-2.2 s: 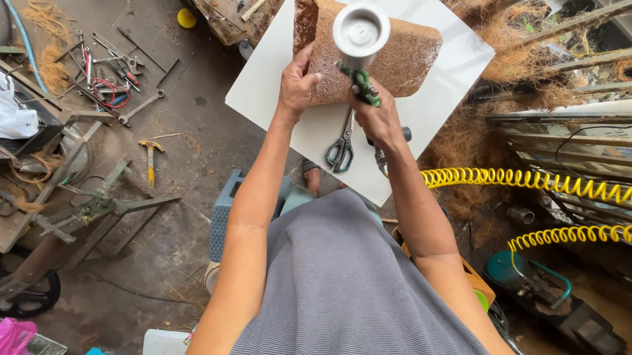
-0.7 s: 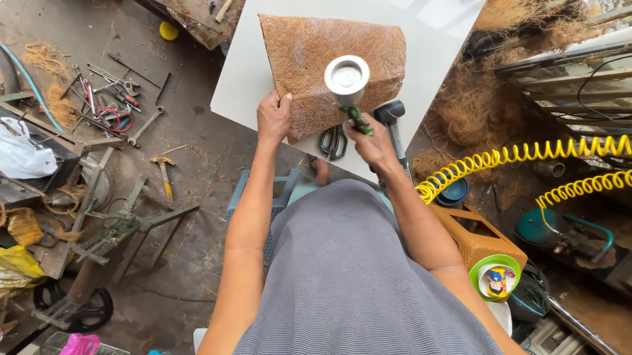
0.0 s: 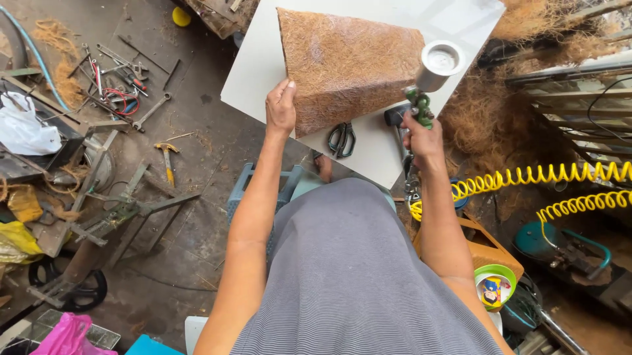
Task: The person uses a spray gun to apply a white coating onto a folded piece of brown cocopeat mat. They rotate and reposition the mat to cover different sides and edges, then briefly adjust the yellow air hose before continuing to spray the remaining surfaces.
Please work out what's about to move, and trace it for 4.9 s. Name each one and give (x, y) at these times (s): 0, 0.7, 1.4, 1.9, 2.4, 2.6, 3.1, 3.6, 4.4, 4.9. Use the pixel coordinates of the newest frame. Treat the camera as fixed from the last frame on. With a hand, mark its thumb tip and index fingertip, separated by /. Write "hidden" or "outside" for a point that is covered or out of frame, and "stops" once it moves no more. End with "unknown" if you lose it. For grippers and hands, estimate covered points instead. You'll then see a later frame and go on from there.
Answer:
folded brown cocopeat mat: (346, 65) (350, 58) (345, 49) (335, 39) (337, 43) (334, 43) (337, 45) (336, 46) (334, 44) (333, 38)
green spray gun with metal cup: (427, 91) (340, 106) (430, 100) (381, 85) (396, 89) (387, 90) (355, 107) (352, 112) (407, 97) (350, 83)
yellow coiled air hose: (513, 177) (513, 164) (523, 175) (525, 162) (531, 165) (528, 165) (516, 164) (515, 168) (528, 167) (533, 158)
left hand: (293, 85)/(298, 96) (290, 83)/(298, 94) (320, 41)/(301, 15) (305, 64)/(295, 54) (298, 77)/(298, 74) (297, 80)/(297, 77) (298, 80)/(299, 77) (298, 80)/(299, 75) (305, 83)/(295, 62) (311, 90)/(305, 77)
right hand: (405, 110)/(402, 123) (330, 132)/(336, 137) (400, 123)/(397, 121) (370, 113)/(373, 116) (383, 117)/(383, 116) (376, 118)/(375, 119) (351, 133)/(355, 137) (351, 139)/(354, 138) (394, 122)/(397, 125) (364, 112)/(364, 99)

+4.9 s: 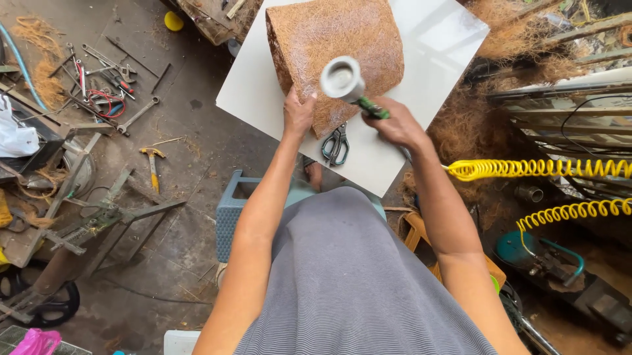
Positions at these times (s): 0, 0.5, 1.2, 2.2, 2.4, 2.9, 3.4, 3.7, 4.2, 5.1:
folded brown cocopeat mat: (336, 49) (335, 59) (333, 61) (336, 50) (335, 54) (333, 48) (346, 55) (327, 58) (340, 58) (358, 50)
green spray gun with metal cup: (354, 93) (381, 50) (362, 66) (342, 103) (369, 106) (336, 97) (323, 63) (344, 54) (442, 80) (455, 82)
yellow coiled air hose: (528, 169) (526, 140) (534, 179) (524, 195) (531, 174) (520, 178) (524, 190) (523, 174) (531, 176) (550, 166)
left hand: (313, 98)/(306, 85) (319, 104)/(294, 82) (323, 107)/(298, 82) (314, 108)/(296, 81) (314, 103)/(300, 82) (320, 112)/(315, 94) (322, 116)/(319, 120) (322, 103)/(316, 96) (311, 79)/(304, 70) (325, 52)/(321, 38)
right hand: (367, 121)/(366, 109) (377, 85)/(381, 86) (360, 103)/(365, 106) (349, 132)/(353, 130) (366, 134)/(369, 135) (341, 127)/(345, 127) (327, 101)/(332, 103) (340, 95)/(343, 94) (419, 103)/(416, 107) (434, 103)/(433, 107)

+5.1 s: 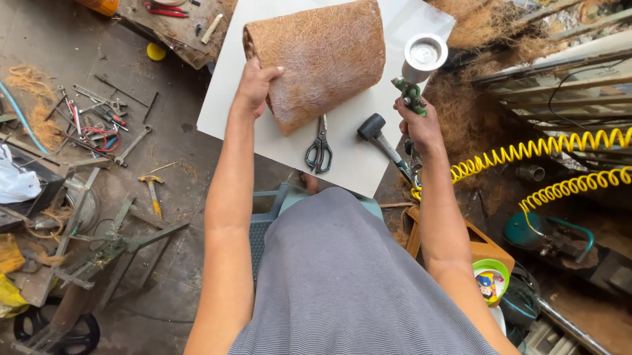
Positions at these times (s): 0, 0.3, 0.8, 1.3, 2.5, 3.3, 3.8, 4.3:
folded brown cocopeat mat: (316, 61) (320, 65) (317, 65) (316, 43) (317, 68) (316, 65) (313, 72) (318, 69)
green spray gun with metal cup: (415, 79) (415, 73) (422, 58) (481, 71) (459, 76) (399, 59) (354, 79) (426, 44)
yellow coiled air hose: (518, 151) (528, 151) (530, 143) (531, 146) (539, 144) (517, 135) (519, 162) (533, 125)
left hand: (283, 68)/(279, 54) (281, 76)/(277, 59) (282, 78)/(276, 65) (290, 78)/(293, 57) (293, 114)/(295, 125) (298, 116)/(300, 118) (300, 118)/(302, 120) (301, 113)/(295, 102)
right hand: (397, 102)/(398, 105) (400, 103)/(401, 106) (403, 89)/(406, 89) (451, 94)/(454, 92) (449, 95)/(453, 93) (393, 92)/(395, 94) (356, 109)/(360, 107) (408, 70)/(420, 70)

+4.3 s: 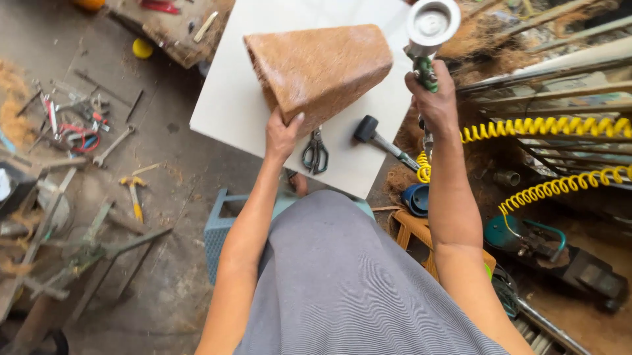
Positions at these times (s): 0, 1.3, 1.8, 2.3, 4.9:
folded brown cocopeat mat: (318, 71) (374, 118) (388, 117) (389, 117) (416, 85)
green spray gun with metal cup: (425, 49) hidden outside hidden hidden
yellow coiled air hose: (523, 126) hidden (598, 94) hidden (524, 81)
left hand: (301, 114)/(294, 103) (365, 139)/(367, 151) (394, 134)/(373, 156) (402, 128)/(394, 147) (457, 101)/(441, 112)

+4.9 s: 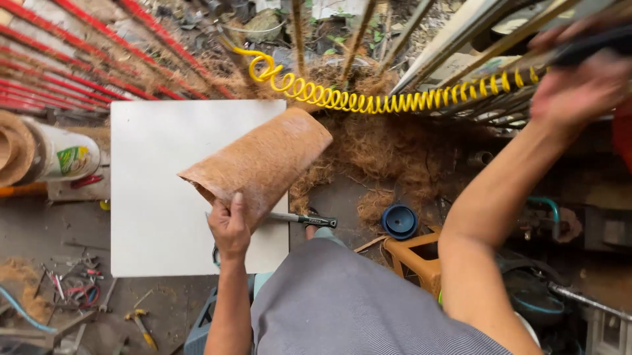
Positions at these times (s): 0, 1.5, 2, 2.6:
folded brown cocopeat mat: (259, 165) (183, 177) stops
yellow coiled air hose: (380, 104) (380, 104) (395, 139) (376, 154)
black hair dryer: (588, 47) (338, 69) (325, 122) (341, 156)
left hand: (235, 197)/(238, 205) (277, 91)/(282, 84) (343, 111)/(346, 107) (344, 163)/(332, 140)
right hand: (554, 68)/(573, 36) (357, 85)/(352, 76) (342, 114)/(334, 116) (352, 149)/(342, 149)

